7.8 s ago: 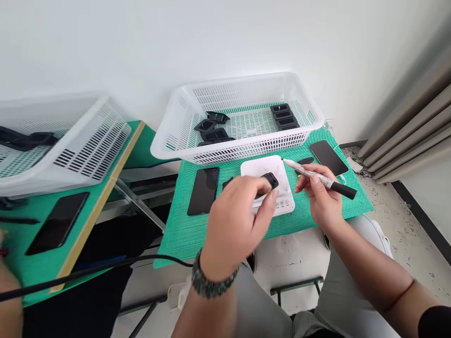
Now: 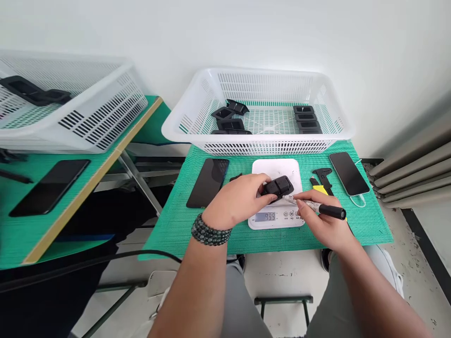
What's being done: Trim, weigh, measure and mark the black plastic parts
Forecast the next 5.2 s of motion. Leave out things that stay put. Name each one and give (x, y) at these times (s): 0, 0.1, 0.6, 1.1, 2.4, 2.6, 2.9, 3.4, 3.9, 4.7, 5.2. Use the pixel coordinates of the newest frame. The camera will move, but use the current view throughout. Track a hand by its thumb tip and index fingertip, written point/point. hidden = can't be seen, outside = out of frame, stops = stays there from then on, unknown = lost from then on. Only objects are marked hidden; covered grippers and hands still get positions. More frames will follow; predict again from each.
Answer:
white marker with black cap: (315, 207) (315, 207) (314, 207) (315, 208) (323, 200) (325, 201) (326, 202) (323, 201) (325, 201) (322, 200) (314, 203)
left hand: (274, 194)/(270, 192) (274, 194)/(269, 192) (274, 194)/(270, 192) (274, 194)/(270, 193) (268, 191)/(283, 183) (267, 191)/(282, 184) (267, 191)/(281, 183) (266, 190)/(281, 184) (270, 184)/(277, 166) (272, 190)/(283, 167) (275, 190)/(285, 173)
right hand: (298, 203)/(292, 203) (297, 203)/(291, 204) (297, 203)/(292, 208) (297, 203)/(293, 208) (306, 194)/(303, 203) (306, 194)/(303, 203) (307, 194)/(304, 203) (305, 196)/(302, 204) (308, 194)/(303, 200) (305, 194)/(299, 197) (297, 200)/(291, 201)

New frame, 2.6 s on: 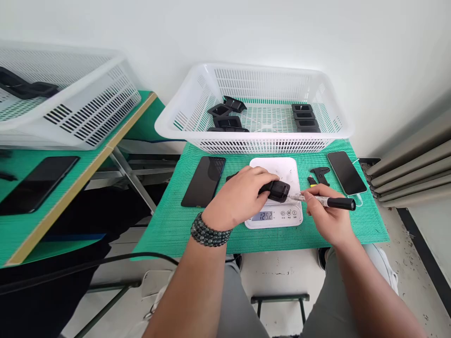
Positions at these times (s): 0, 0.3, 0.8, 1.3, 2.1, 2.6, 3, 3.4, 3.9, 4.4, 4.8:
white marker with black cap: (323, 201) (324, 201) (321, 200) (323, 200) (321, 200) (312, 203) (313, 205) (314, 206) (321, 197) (321, 193) (329, 190)
left hand: (265, 191)/(280, 183) (264, 190)/(279, 182) (264, 189)/(279, 183) (268, 183)/(275, 165) (270, 189)/(281, 166) (273, 189)/(283, 172) (270, 190)/(283, 174) (268, 190)/(283, 175) (261, 188)/(279, 173) (269, 188)/(280, 178) (268, 186)/(276, 180)
right hand: (304, 193)/(301, 202) (305, 194)/(302, 203) (303, 195)/(300, 203) (306, 194)/(301, 200) (303, 194)/(297, 196) (295, 199)/(289, 200) (294, 200)/(287, 202) (295, 201)/(290, 206) (305, 191)/(299, 194) (306, 187)/(301, 192) (316, 183)/(309, 187)

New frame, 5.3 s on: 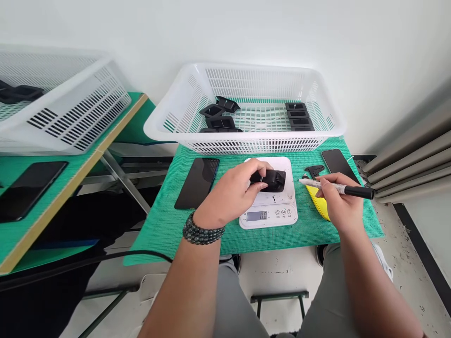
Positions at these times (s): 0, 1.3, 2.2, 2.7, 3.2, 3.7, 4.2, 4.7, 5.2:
white marker with black cap: (336, 188) (254, 214) stops
black plastic part: (271, 179) (288, 192) (278, 124) (280, 133) stops
black plastic part: (221, 122) (221, 122) (221, 122) (221, 122) (221, 122) (226, 121) (235, 119) (284, 188) (296, 196)
left hand: (263, 183)/(262, 180) (284, 201)/(287, 184) (222, 174)/(234, 172) (202, 181)/(216, 175) (205, 181)/(220, 179) (202, 185)/(219, 184) (216, 173)/(223, 159) (271, 194)/(278, 193) (288, 192)/(290, 194)
right hand: (320, 179)/(315, 184) (286, 208)/(288, 174) (280, 136)/(278, 123) (284, 139)/(277, 127) (248, 127)/(244, 116) (229, 127)/(230, 127) (233, 101)/(229, 102) (301, 174)/(291, 177) (317, 183)/(304, 191)

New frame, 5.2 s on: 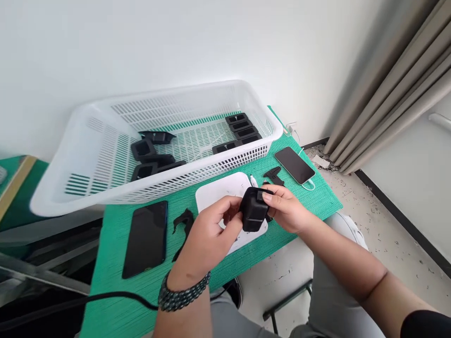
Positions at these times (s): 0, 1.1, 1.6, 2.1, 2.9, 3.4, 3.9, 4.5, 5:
black plastic part: (254, 209) (313, 243) (318, 263) (285, 249) (236, 203) (230, 208) (228, 212) (228, 216) (226, 218)
left hand: (244, 210)/(249, 209) (310, 259)/(303, 229) (318, 292)/(306, 246) (276, 277)/(275, 250) (210, 233)/(228, 208) (200, 225)/(225, 209) (197, 222)/(221, 204) (188, 226)/(224, 208) (188, 228)/(223, 210)
right hand: (261, 194)/(258, 202) (323, 227)/(318, 227) (323, 238)/(317, 246) unknown

